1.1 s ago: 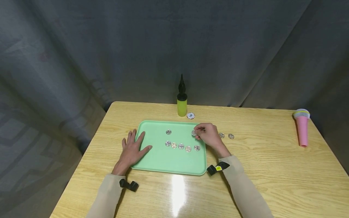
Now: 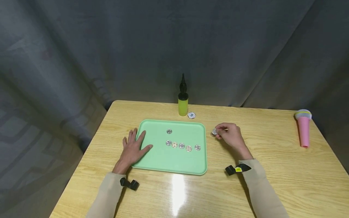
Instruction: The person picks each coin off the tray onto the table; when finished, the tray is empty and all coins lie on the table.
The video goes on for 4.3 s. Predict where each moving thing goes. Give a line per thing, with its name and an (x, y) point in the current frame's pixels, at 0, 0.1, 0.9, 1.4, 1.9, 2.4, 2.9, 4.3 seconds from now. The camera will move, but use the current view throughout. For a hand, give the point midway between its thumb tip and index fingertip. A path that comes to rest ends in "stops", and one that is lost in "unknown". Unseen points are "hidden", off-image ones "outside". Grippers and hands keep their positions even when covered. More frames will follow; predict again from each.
silver coin: (214, 131) (216, 132) (233, 133) (241, 136) stops
right hand: (219, 130) (221, 130) (238, 131) (247, 134) (248, 136) (248, 135) (248, 133) (217, 128)

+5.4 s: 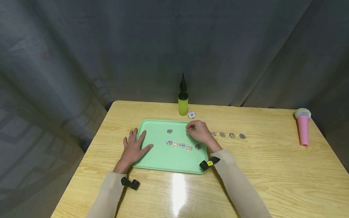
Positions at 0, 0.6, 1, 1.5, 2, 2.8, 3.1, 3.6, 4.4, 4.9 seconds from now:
silver coin: (170, 131) (170, 131) (170, 131) (170, 131) (170, 130) (170, 130) (171, 131) (175, 130) (185, 131) (193, 131)
right hand: (188, 130) (181, 131) (175, 130) (170, 131) (169, 130) (170, 132) (172, 131) (176, 130) (186, 130) (196, 130)

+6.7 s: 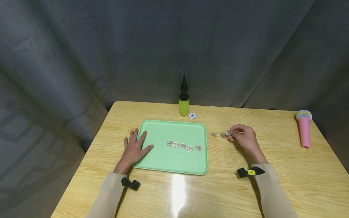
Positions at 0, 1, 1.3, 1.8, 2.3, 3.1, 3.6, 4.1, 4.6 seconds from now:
silver coin: (227, 133) (248, 135) (252, 137) stops
right hand: (233, 132) (255, 134) (258, 136) (258, 137) (259, 137) (244, 132) (221, 138) (206, 141) (201, 146)

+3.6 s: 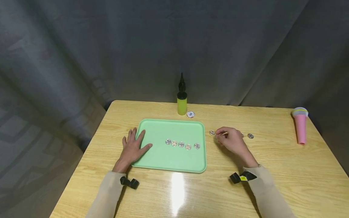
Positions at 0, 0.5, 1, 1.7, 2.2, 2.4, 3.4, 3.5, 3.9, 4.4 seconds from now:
silver coin: (197, 146) (197, 146) (197, 146) (196, 146) (197, 146) (197, 146) (199, 145) (200, 145) (209, 143) (214, 142)
right hand: (219, 136) (205, 139) (199, 144) (197, 147) (198, 149) (198, 149) (200, 146) (202, 144) (212, 141) (218, 141)

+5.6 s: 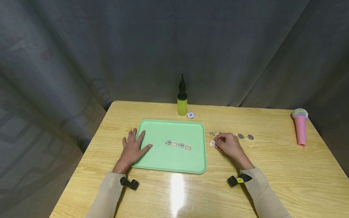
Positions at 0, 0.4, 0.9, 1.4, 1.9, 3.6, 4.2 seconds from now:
right hand: (218, 142) (222, 138) (215, 136) (202, 139) (192, 144) (187, 149) (190, 147)

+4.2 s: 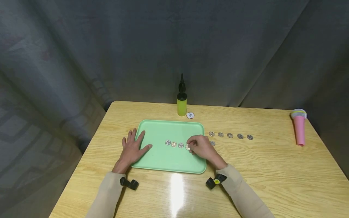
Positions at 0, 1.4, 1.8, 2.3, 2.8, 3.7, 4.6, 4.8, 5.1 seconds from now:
silver coin: (188, 147) (206, 142) (212, 142) (219, 143) (223, 144) (223, 143) hidden hidden hidden
right hand: (189, 147) (209, 140) (216, 141) (223, 141) (227, 143) (226, 143) (219, 138) (214, 137) (207, 137)

